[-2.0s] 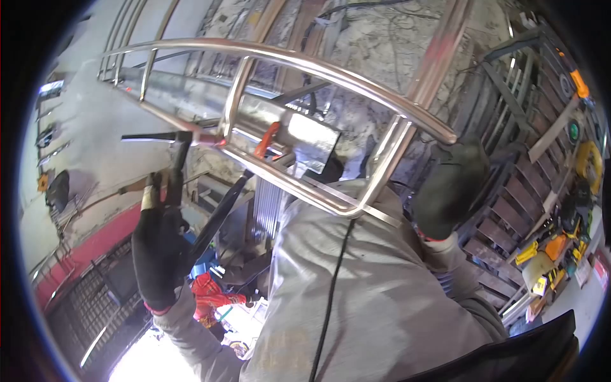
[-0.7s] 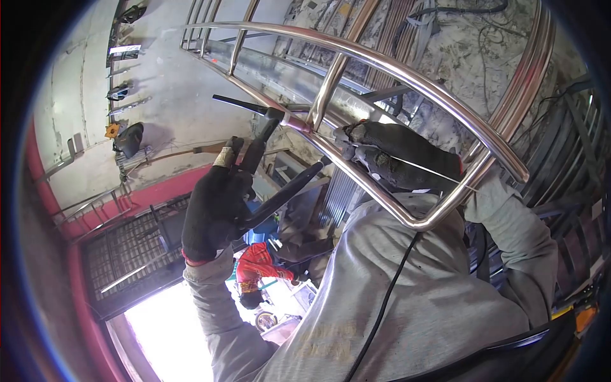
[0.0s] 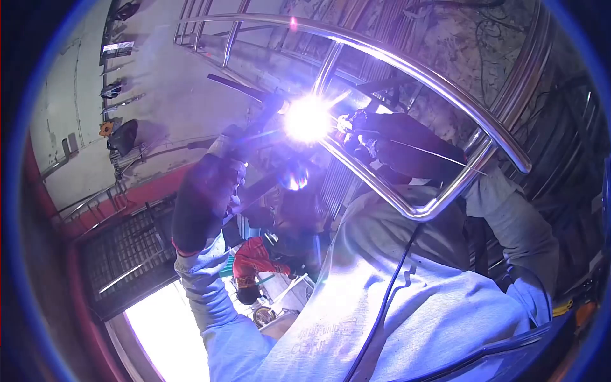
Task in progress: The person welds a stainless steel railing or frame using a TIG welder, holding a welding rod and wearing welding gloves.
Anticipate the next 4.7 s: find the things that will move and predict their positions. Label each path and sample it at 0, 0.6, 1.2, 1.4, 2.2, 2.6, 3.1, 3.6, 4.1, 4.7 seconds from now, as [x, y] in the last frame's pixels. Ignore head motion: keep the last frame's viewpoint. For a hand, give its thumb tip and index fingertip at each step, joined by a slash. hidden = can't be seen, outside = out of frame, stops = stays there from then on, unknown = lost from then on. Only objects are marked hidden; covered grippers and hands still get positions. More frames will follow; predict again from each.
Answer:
black TIG welding torch: [256, 129] [254, 136] [254, 138] [255, 137] [258, 139] [259, 145] [262, 146] [270, 146] [265, 147] [265, 147]
thin metal filler rod: [425, 152] [429, 148] [428, 141] [427, 140] [427, 134] [424, 134] stops
left hand: [237, 163]/[240, 156] [248, 201]/[245, 180] [244, 203]/[244, 185] [251, 205]/[252, 185] [258, 196]/[253, 186] [276, 212]/[258, 201] [268, 201]/[260, 189] [263, 193]/[262, 177] [267, 207]/[266, 201] [263, 202]/[265, 196]
right hand: [401, 136]/[376, 147] [388, 130]/[362, 139] [372, 113]/[348, 122] [376, 110]/[353, 119] [390, 104]/[367, 110] [377, 92]/[354, 98] [379, 89]/[356, 94] [389, 89]/[367, 93] [382, 84]/[361, 88] [384, 79]/[366, 81]

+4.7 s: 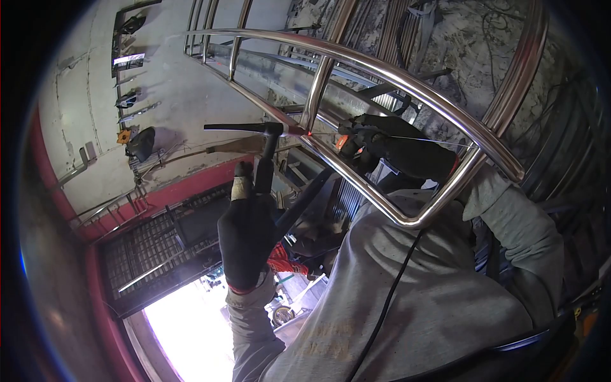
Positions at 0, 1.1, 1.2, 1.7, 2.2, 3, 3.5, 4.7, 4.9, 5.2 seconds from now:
black TIG welding torch: [266, 159] [269, 157] [248, 155] [233, 178] [230, 145] [221, 120] [216, 111] [202, 65] [207, 65] [210, 80]
thin metal filler rod: [416, 140] hidden hidden hidden [454, 111] [507, 223] [517, 349] hidden hidden hidden
left hand: [266, 209]/[267, 204] [271, 204]/[271, 193] [259, 195]/[255, 183] [241, 195]/[251, 188] [242, 166]/[254, 157] [228, 147]/[239, 125] [227, 122]/[235, 120] [215, 72]/[223, 66] stops
right hand: [375, 87]/[360, 89] [413, 107]/[398, 104] [417, 107]/[402, 104] [430, 91]/[416, 95] [478, 104]/[441, 96] [567, 110]/[571, 66] unknown

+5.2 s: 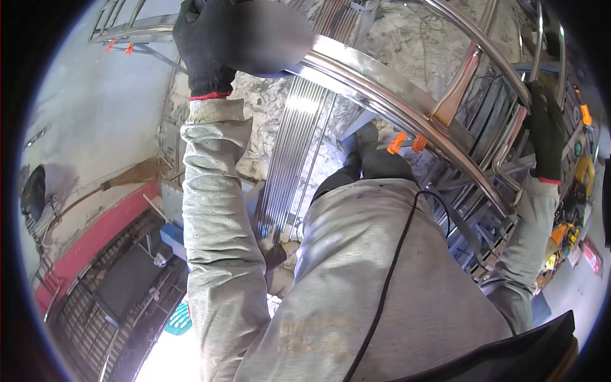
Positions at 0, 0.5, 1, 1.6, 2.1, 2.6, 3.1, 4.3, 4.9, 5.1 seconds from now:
black TIG welding torch: [194, 6] outside outside [136, 128] [140, 105] [159, 86] [202, 62] [215, 74] [201, 75] [183, 80]
thin metal filler rod: hidden [552, 135] hidden hidden [159, 111] [186, 102] [230, 88] hidden hidden [223, 94]
left hand: outside outside outside/[235, 2] [142, 145]/[149, 139] [129, 142]/[134, 128] [148, 105]/[144, 90] [183, 65]/[180, 74] [184, 51]/[185, 45] [201, 105]/[211, 101] [191, 112]/[200, 111]
right hand: [537, 91]/[531, 82] [535, 102]/[532, 87] [568, 103]/[555, 89] [135, 97]/[135, 106] [132, 100]/[143, 107] [161, 81]/[160, 85] [206, 53]/[199, 59] [236, 43]/[226, 38] [220, 44]/[206, 48] [200, 61]/[190, 65]

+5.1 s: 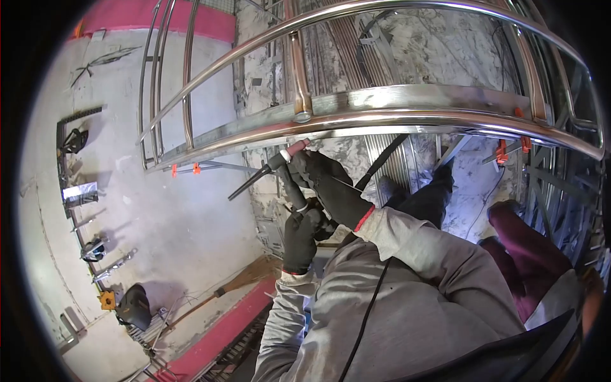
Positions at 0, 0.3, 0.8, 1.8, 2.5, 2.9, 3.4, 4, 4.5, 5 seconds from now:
black TIG welding torch: [290, 183] [285, 180] [289, 175] [296, 179] [286, 191] [288, 182] [288, 178] [284, 183] [290, 193] [311, 194]
thin metal filler rod: [342, 182] [325, 192] [326, 180] [331, 170] [344, 207] [350, 195] [350, 188] [339, 200] [340, 203] [341, 189]
left hand: [313, 210]/[320, 206] [306, 213]/[314, 221] [302, 204]/[311, 215] [309, 211]/[318, 212] [272, 212]/[295, 213] [270, 197]/[295, 199] [272, 192]/[290, 195] [277, 199]/[276, 191] [264, 207]/[276, 212] [276, 192]/[265, 181]
right hand: [300, 159]/[290, 166] [280, 174]/[275, 175] [287, 160]/[277, 157] [295, 149]/[281, 155] [280, 191]/[281, 187] [281, 181]/[288, 185] [283, 176]/[287, 179] [275, 183]/[276, 185] [281, 186]/[278, 182] [301, 166]/[289, 166]

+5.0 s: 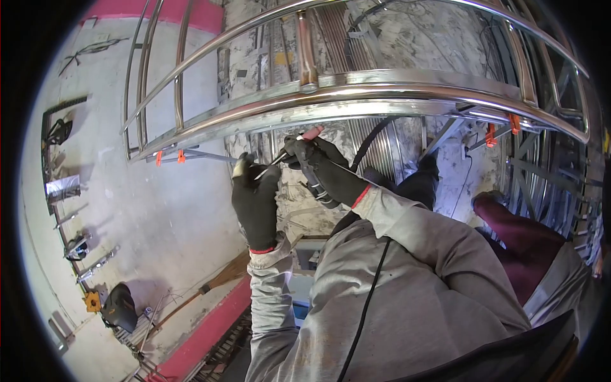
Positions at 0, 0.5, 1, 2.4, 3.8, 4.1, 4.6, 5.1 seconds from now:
black TIG welding torch: [308, 172] [298, 158] [301, 156] [293, 162] [298, 165] [291, 185] [297, 184] [324, 185]
thin metal filler rod: [339, 167] [334, 154] [331, 147] [325, 157] [349, 184] [350, 193] [362, 197] [374, 202]
left hand: [273, 169]/[260, 160] [302, 178]/[310, 180] [303, 176]/[311, 178] [304, 186]/[315, 181] [285, 181]/[290, 185] [279, 192]/[299, 196] [298, 207]/[311, 186] [325, 193]/[317, 203]
right hand: [299, 143]/[285, 144] [299, 132]/[286, 132] [297, 133]/[284, 132] [293, 140]/[280, 142] [300, 166]/[294, 167] [299, 177]/[291, 177] [312, 183]/[301, 179] [332, 182]/[325, 184]

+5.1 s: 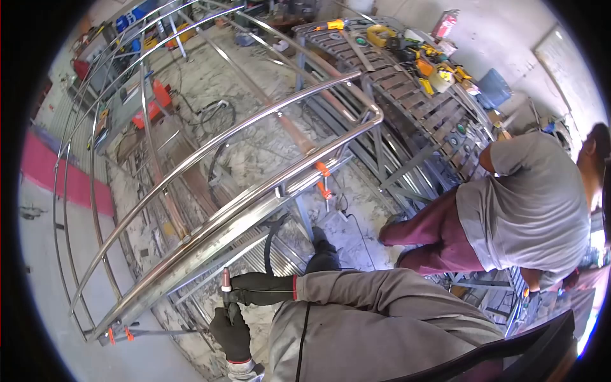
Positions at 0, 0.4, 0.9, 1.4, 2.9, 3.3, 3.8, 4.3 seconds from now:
black TIG welding torch: [229, 300] [238, 264] [222, 233] [225, 205] [273, 159] [286, 153] [291, 139] [288, 137]
thin metal filler rod: [267, 291] [291, 267] [338, 184] [379, 110] [352, 81] [347, 91] stops
left hand: [234, 305]/[234, 315] [193, 301]/[195, 282] [241, 274]/[237, 255] [248, 235]/[248, 230] [291, 169]/[264, 167] [308, 160]/[302, 158] [316, 140]/[304, 142] [331, 139]/[318, 134]
right hand: [232, 294]/[230, 299] [241, 260]/[230, 265] [272, 210]/[260, 219] [331, 108]/[318, 97] [314, 98]/[297, 98] [313, 108]/[301, 107] stops

